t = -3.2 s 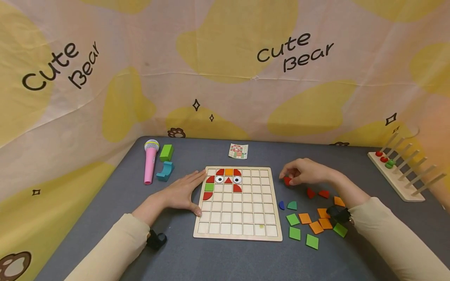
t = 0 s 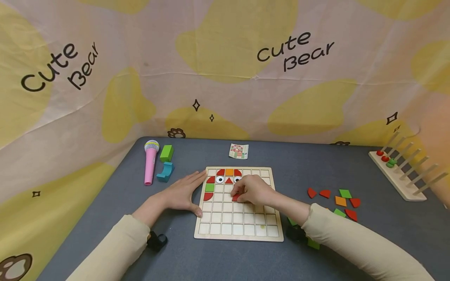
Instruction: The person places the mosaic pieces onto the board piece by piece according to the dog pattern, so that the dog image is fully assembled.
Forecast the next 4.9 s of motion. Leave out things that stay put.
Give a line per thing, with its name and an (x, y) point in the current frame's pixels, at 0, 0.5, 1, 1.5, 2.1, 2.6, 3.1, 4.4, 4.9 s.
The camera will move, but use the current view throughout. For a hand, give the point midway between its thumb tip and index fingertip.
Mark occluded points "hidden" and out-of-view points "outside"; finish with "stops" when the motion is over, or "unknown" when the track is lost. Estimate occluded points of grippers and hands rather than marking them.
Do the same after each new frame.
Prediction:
red quarter-circle tile: (311, 193) (311, 193) (311, 193) (311, 193) (311, 193) (311, 193) (311, 193) (302, 186) (264, 178)
right hand: (232, 200) (233, 198) (234, 200) (233, 200) (254, 185) (298, 177) (312, 189) (299, 186) (261, 180)

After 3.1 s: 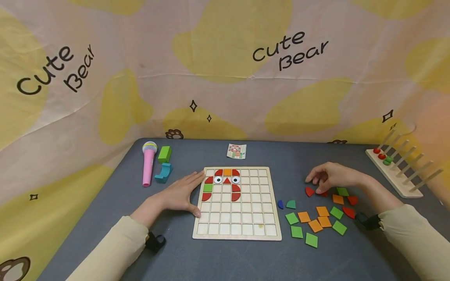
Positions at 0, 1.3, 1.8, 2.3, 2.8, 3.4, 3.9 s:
red quarter-circle tile: (309, 191) (299, 184) (261, 177) (229, 182) (217, 184) (217, 188) (217, 189)
right hand: (309, 188) (296, 185) (258, 179) (226, 180) (214, 182) (214, 185) (215, 187)

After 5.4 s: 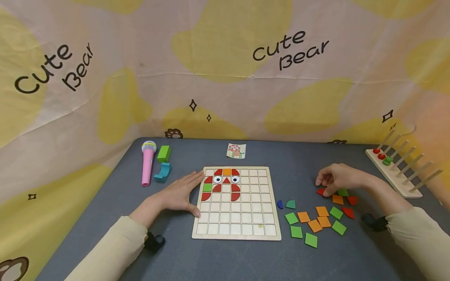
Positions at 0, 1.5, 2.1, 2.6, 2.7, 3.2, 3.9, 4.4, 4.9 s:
red quarter-circle tile: (322, 192) (273, 182) (229, 185) (217, 193) stops
right hand: (317, 192) (268, 183) (223, 184) (211, 191) (211, 192) (211, 194) (213, 193) (247, 180) (290, 184)

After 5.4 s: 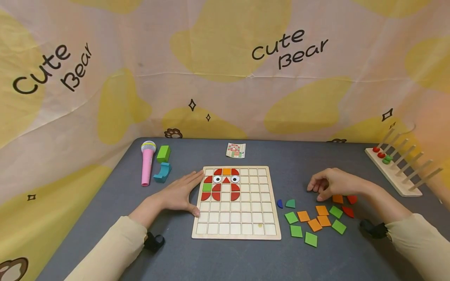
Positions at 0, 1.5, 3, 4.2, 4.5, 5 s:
orange square tile: (322, 210) (315, 202) (228, 187) (225, 197) stops
right hand: (311, 197) (314, 202) (225, 185) (222, 194) (222, 193) (251, 184)

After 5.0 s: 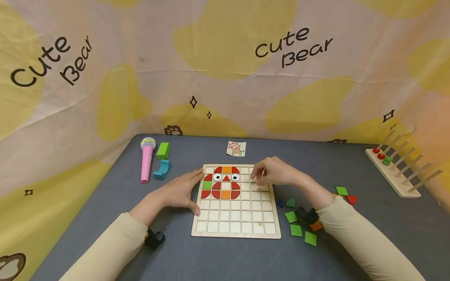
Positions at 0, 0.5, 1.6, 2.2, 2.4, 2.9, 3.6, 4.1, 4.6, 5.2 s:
green square tile: (291, 217) (291, 217) (292, 218) (279, 207) (265, 199) (237, 193) (225, 203) stops
right hand: (252, 183) (287, 204) (291, 218) (276, 207) (262, 201) (234, 193) (222, 199) (223, 202) (227, 197) (270, 207)

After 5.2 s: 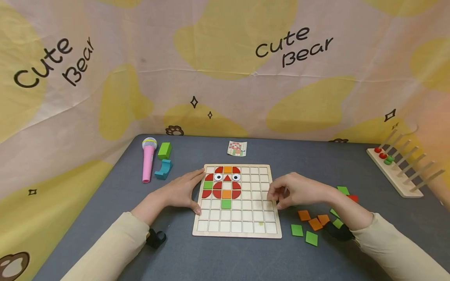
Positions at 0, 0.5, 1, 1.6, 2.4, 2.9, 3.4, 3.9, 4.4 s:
green square tile: (297, 230) (297, 230) (297, 230) (296, 227) (258, 214) (232, 207) (225, 212) stops
right hand: (271, 207) (294, 230) (293, 233) (294, 228) (254, 216) (230, 205) (222, 208) (223, 213) (223, 213)

